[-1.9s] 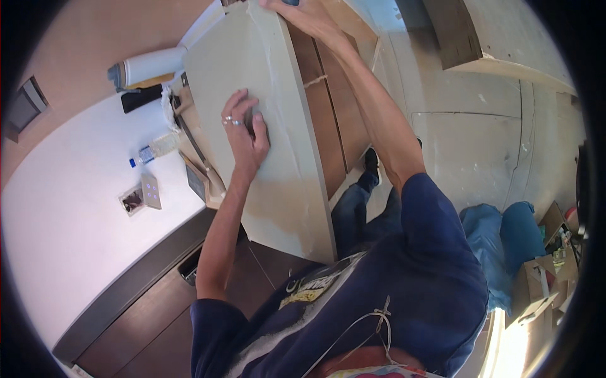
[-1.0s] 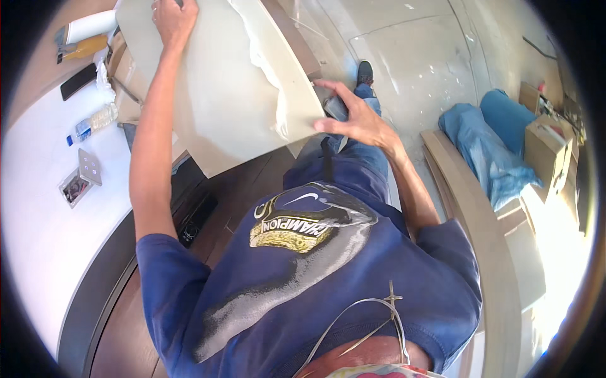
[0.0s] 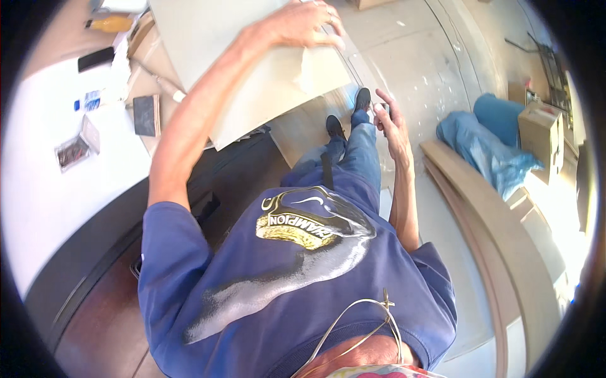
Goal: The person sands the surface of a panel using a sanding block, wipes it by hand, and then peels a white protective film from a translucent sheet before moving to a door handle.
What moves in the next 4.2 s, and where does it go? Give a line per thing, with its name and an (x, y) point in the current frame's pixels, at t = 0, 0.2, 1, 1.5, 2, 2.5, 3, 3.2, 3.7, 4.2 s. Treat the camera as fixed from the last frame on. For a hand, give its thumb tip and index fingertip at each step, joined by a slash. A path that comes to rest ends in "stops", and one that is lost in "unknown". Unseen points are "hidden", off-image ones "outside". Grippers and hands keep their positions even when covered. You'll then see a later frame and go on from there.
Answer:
large cream laminated panel: (241, 52) (229, 52) (220, 46) (243, 53) (241, 53) (232, 14) (241, 47) (235, 54) (240, 38) (245, 50)
small gray sanding block: (381, 112) (374, 102) hidden hidden hidden hidden hidden hidden hidden hidden
translucent white protective film: (275, 61) (275, 61) (275, 61) (275, 61) (275, 61) (251, 19) (271, 54) (265, 60) (276, 50) (277, 42)
left hand: (339, 47)/(333, 33) (317, 63)/(326, 42) (319, 100)/(304, 71) (265, 102)/(260, 98) (302, 105)/(291, 102) (282, 105)/(275, 106) (293, 102)/(290, 100) (298, 107)/(304, 103) (283, 100)/(292, 97) (309, 87)/(319, 85)
right hand: (375, 106)/(376, 94) (368, 93)/(367, 79) (316, 17)/(317, 3) (301, 75)/(264, 71) (307, 99)/(298, 95) (298, 106)/(299, 95) (302, 91)/(304, 82) (302, 92)/(301, 85) (308, 67)/(308, 54) (339, 129)/(342, 126)

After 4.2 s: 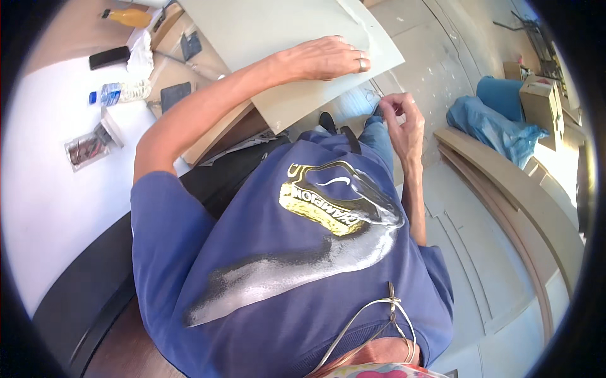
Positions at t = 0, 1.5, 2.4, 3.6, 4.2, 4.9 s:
large cream laminated panel: (289, 33) (324, 39) (324, 30) (319, 38) (323, 37) (270, 44)
translucent white protective film: (317, 28) (347, 29) (337, 28) (334, 29) (343, 29) (276, 37)
left hand: (351, 68)/(360, 67) (384, 57)/(384, 49) (385, 69)/(385, 57) (368, 59)/(371, 54) (379, 72)/(372, 70) (300, 73)/(295, 71)
right hand: (383, 104)/(385, 101) (383, 62)/(392, 66) (391, 63)/(399, 62) (384, 65)/(389, 55) (388, 66)/(384, 49) (312, 71)/(305, 67)

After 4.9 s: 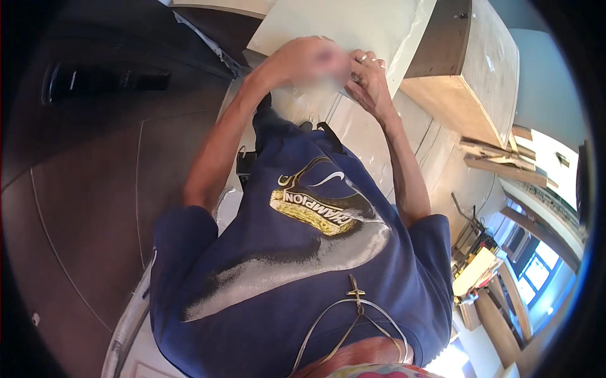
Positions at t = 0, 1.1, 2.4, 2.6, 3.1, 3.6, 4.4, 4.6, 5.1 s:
large cream laminated panel: (350, 28) (355, 19) (356, 19) (356, 16) (360, 18) stops
left hand: (334, 68)/(332, 62) (322, 59)/(320, 53) (317, 72)/(312, 64) (315, 68)/(310, 62) (310, 58)/(311, 53) (307, 63)/(305, 56) (254, 43)/(256, 37) (234, 54)/(236, 48) (254, 65)/(256, 57)
right hand: (339, 77)/(339, 69) (331, 72)/(334, 67) (321, 68)/(330, 64) (322, 67)/(331, 61) (314, 65)/(322, 62) (318, 65)/(325, 60) (311, 61)/(313, 59) (298, 55)/(302, 49) (277, 57)/(283, 51)

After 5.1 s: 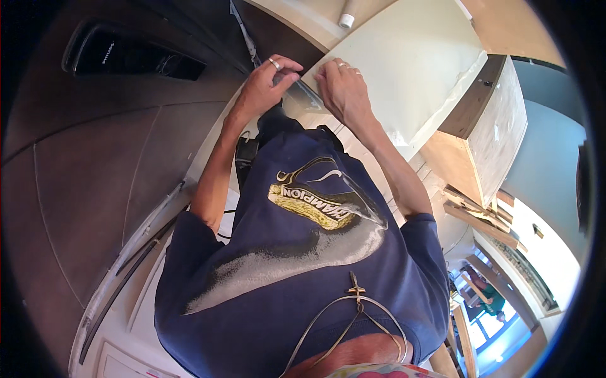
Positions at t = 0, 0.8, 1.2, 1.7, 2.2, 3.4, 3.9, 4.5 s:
large cream laminated panel: (402, 71) (416, 85) (406, 72) (400, 58) (407, 61) (415, 73) stops
translucent white protective film: (402, 76) (415, 94) (407, 81) (398, 69) (404, 70) (418, 77) stops
dark brown door with black smart lock: (104, 151) (104, 151) (104, 151) (104, 151) (104, 151) (104, 151) (82, 194) (99, 188)
left hand: (295, 76)/(299, 68) (333, 89)/(336, 86) (314, 68)/(318, 66) (290, 61)/(296, 59) (301, 74)/(306, 72) (146, 89)/(130, 91) (64, 84)/(68, 76) (61, 84)/(66, 79)
right hand: (318, 77)/(326, 73) (352, 112)/(335, 99) (325, 86)/(315, 80) (306, 71)/(298, 67) (341, 73)/(339, 59) (473, 55)/(465, 46) (165, 69)/(168, 86) (145, 80)/(155, 79)

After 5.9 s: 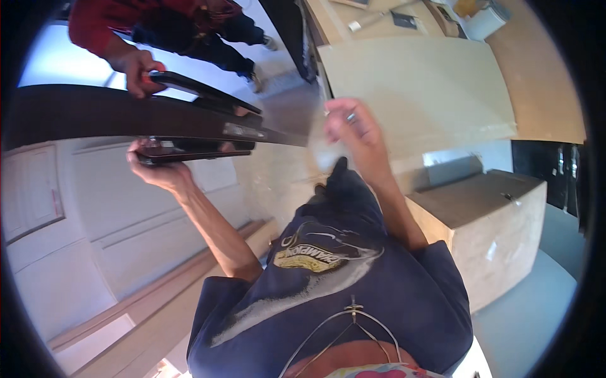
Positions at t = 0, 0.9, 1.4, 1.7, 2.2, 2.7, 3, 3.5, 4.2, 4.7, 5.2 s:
large cream laminated panel: (417, 99) (420, 95) (419, 92) (415, 89) (412, 90) stops
translucent white protective film: (417, 104) (417, 104) (417, 104) (413, 89) (408, 86) (404, 86) (402, 84) (402, 85) (399, 89) stops
dark brown door with black smart lock: (161, 115) (311, 30) stops
left hand: (126, 159)/(141, 142) (376, 95)/(363, 82) (363, 94)/(347, 87) (371, 88)/(360, 76) (328, 47)/(327, 44) (323, 47)/(321, 51) (328, 50)/(324, 47) (333, 48)/(333, 44) (323, 51)/(323, 43) (332, 54)/(329, 55) (334, 54)/(331, 52)
right hand: (332, 124)/(327, 108) (331, 36)/(329, 34) (331, 38)/(327, 37) (328, 39)/(325, 39) (333, 37)/(331, 38) (336, 43)/(332, 42) (335, 41)/(333, 43) (338, 40)/(334, 40) (337, 47)/(333, 42) (340, 45)/(340, 44) (343, 45)/(340, 45)

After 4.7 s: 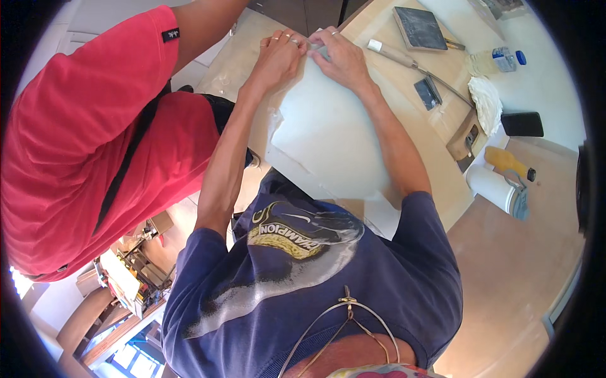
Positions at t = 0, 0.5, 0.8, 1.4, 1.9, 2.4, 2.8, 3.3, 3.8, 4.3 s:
small gray sanding block: (322, 51) (323, 50) (323, 50) (326, 51) (319, 57) (321, 58) (312, 63) hidden hidden hidden
translucent white protective film: (322, 128) (322, 129) (322, 127) (322, 132) (323, 131) (322, 132) (325, 130) (336, 131) (349, 130) (353, 132)
left hand: (302, 49)/(302, 47) (301, 50)/(302, 47) (303, 52)/(303, 51) (299, 56)/(301, 54) (281, 48)/(285, 44) (295, 61)/(298, 57) (277, 57)/(279, 52) (293, 84)/(287, 81) (307, 99)/(300, 96) (311, 104)/(306, 101)
right hand: (314, 48)/(316, 47) (314, 50)/(314, 48) (314, 49)/(314, 47) (314, 50)/(317, 46) (306, 58)/(309, 56) (309, 59)/(310, 54) (302, 63)/(307, 56) (305, 65)/(311, 61) (324, 69)/(328, 69) (336, 40)/(329, 37)

